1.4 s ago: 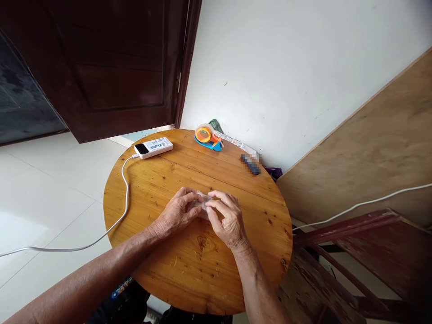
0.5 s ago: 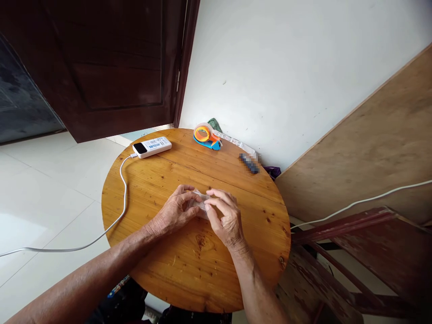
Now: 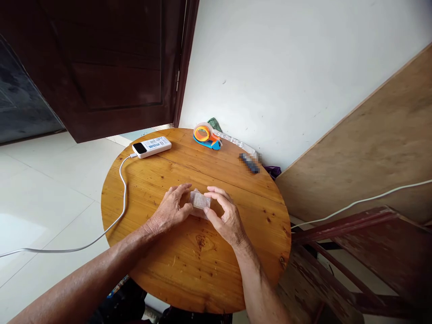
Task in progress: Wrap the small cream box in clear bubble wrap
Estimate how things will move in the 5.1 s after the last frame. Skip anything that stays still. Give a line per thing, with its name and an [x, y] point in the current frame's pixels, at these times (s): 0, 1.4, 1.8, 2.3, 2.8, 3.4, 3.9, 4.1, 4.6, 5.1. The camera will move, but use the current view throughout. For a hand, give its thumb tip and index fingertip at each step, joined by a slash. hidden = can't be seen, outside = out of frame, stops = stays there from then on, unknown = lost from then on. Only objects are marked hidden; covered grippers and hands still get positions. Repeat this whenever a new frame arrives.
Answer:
clear bubble wrap sheet: [200, 202] [203, 214] [203, 212] [204, 207] [209, 201] [209, 198] [208, 199] [197, 210] [188, 206] [191, 207]
small cream box: hidden [199, 223] [199, 222] [200, 221] [201, 212] [203, 210] [203, 210] [203, 210] [201, 210] [254, 208]
left hand: [187, 205]/[191, 186] [198, 206]/[193, 208] [198, 202]/[202, 199] [198, 206]/[202, 189] [197, 202]/[194, 191] [189, 194]/[188, 182] [190, 232]/[194, 229] [188, 288]/[188, 286] [194, 242]/[196, 248] [189, 264]/[198, 267]
right hand: [207, 207]/[204, 198] [214, 201]/[211, 195] [222, 192]/[226, 187] [214, 198]/[214, 194] [225, 193]/[222, 200] [230, 193]/[230, 187] [230, 196]/[233, 185] [225, 197]/[220, 191] [203, 217]/[206, 202] [253, 210]/[260, 205]

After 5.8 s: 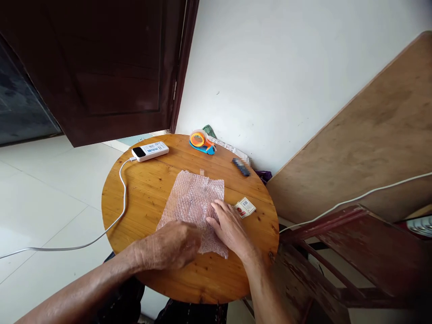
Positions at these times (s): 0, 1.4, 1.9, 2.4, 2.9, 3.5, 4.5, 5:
small cream box: [244, 208] [244, 208] [244, 208] [244, 208] [244, 208] [244, 208] [244, 206] [198, 198]
left hand: [194, 245]/[195, 254] [202, 229]/[206, 216] [210, 243]/[212, 214] [212, 243]/[214, 213] [199, 198]/[204, 188] [177, 191]/[179, 173] [201, 251]/[202, 222] [188, 250]/[193, 229]
right hand: [209, 215]/[207, 204] [213, 211]/[214, 203] [216, 194]/[214, 193] [217, 191]/[215, 189] [208, 194]/[202, 188] [207, 193]/[201, 188] [245, 210]/[249, 203] [198, 206]/[200, 196]

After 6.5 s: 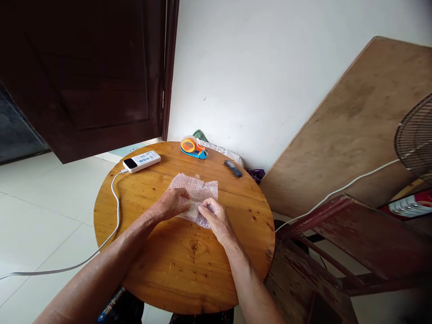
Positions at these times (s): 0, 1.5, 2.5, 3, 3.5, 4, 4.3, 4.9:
clear bubble wrap sheet: [193, 199] [191, 206] [181, 207] [190, 206] [198, 212] [201, 214] [199, 212] [197, 208]
left hand: [186, 204]/[188, 203] [186, 212]/[187, 213] [167, 213]/[169, 213] [183, 220]/[189, 214] [185, 220]/[193, 216] [186, 223]/[193, 218] [185, 222]/[192, 218] [191, 222]/[194, 223]
right hand: [199, 206]/[203, 211] [196, 225]/[197, 219] [198, 225]/[183, 217] [195, 226]/[188, 219] [209, 222]/[205, 216] [207, 221]/[216, 233] [206, 219]/[208, 218] [198, 211]/[202, 201]

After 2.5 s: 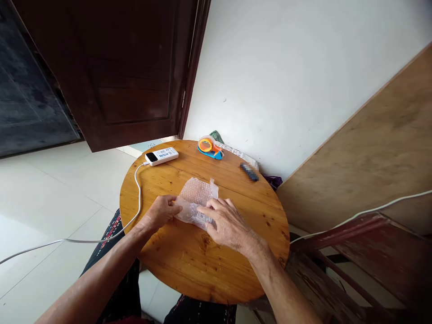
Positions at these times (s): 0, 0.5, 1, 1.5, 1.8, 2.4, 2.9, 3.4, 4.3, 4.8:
clear bubble wrap sheet: [197, 202] [206, 203] [213, 210] [216, 211] [214, 210] [212, 206] [206, 206] [207, 207] [207, 206] [209, 200]
left hand: [183, 207]/[184, 207] [199, 215]/[204, 210] [200, 216]/[207, 212] [200, 218]/[207, 215] [199, 218]/[206, 214] [206, 218]/[208, 219] [208, 220]/[209, 204] [202, 221]/[209, 207] [203, 221]/[214, 215] [202, 216]/[211, 208]
right hand: [212, 222]/[198, 212] [209, 222]/[203, 214] [223, 221]/[219, 214] [221, 219]/[229, 232] [220, 218]/[221, 217] [213, 208]/[217, 200] [212, 224]/[218, 199] [223, 212]/[225, 195] [216, 199]/[217, 194] [212, 190]/[213, 189]

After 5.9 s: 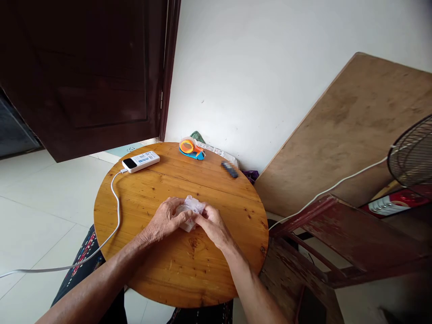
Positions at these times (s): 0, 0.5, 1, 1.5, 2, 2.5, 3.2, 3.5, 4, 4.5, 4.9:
left hand: [190, 212]/[190, 206] [189, 211]/[184, 200] [191, 210]/[183, 188] [196, 221]/[192, 192] [196, 213]/[190, 194] [191, 208]/[189, 195] [191, 213]/[194, 205] [190, 211]/[192, 204] [191, 219]/[192, 211] [186, 217]/[191, 209] [189, 216]/[193, 208]
right hand: [191, 213]/[192, 212] [193, 197]/[191, 204] [194, 200]/[193, 207] [195, 199]/[195, 207] [195, 198]/[192, 204] [197, 197]/[194, 202] [198, 196]/[196, 201] [198, 202]/[195, 206] [199, 201]/[193, 202] [198, 202]/[193, 203] [198, 209]/[192, 208]

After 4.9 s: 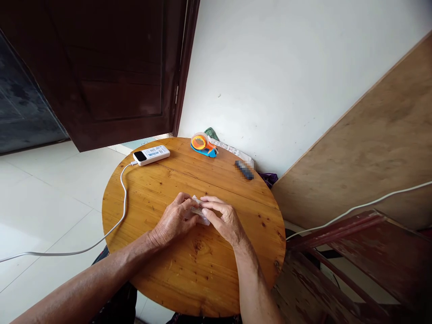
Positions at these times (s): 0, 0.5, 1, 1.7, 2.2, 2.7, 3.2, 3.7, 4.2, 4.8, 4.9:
small cream box: [199, 212] [200, 213] hidden hidden [199, 212] [199, 212] [197, 211] [200, 214] [197, 224] [195, 218] [196, 219]
left hand: [194, 215]/[199, 207] [195, 215]/[200, 207] [194, 215]/[201, 207] [194, 215]/[200, 207] [187, 214]/[197, 206] [190, 217]/[198, 207] [182, 205]/[187, 200] [190, 211]/[193, 210] [195, 204]/[195, 201] [196, 206]/[193, 195] [195, 206]/[194, 201]
right hand: [204, 209]/[197, 208] [209, 206]/[204, 209] [206, 206]/[198, 203] [205, 211]/[199, 203] [209, 207]/[203, 207] [210, 207]/[205, 211] [208, 215]/[203, 204] [212, 199]/[209, 201] [219, 180]/[216, 179] [227, 173]/[225, 174] [223, 181]/[223, 187]

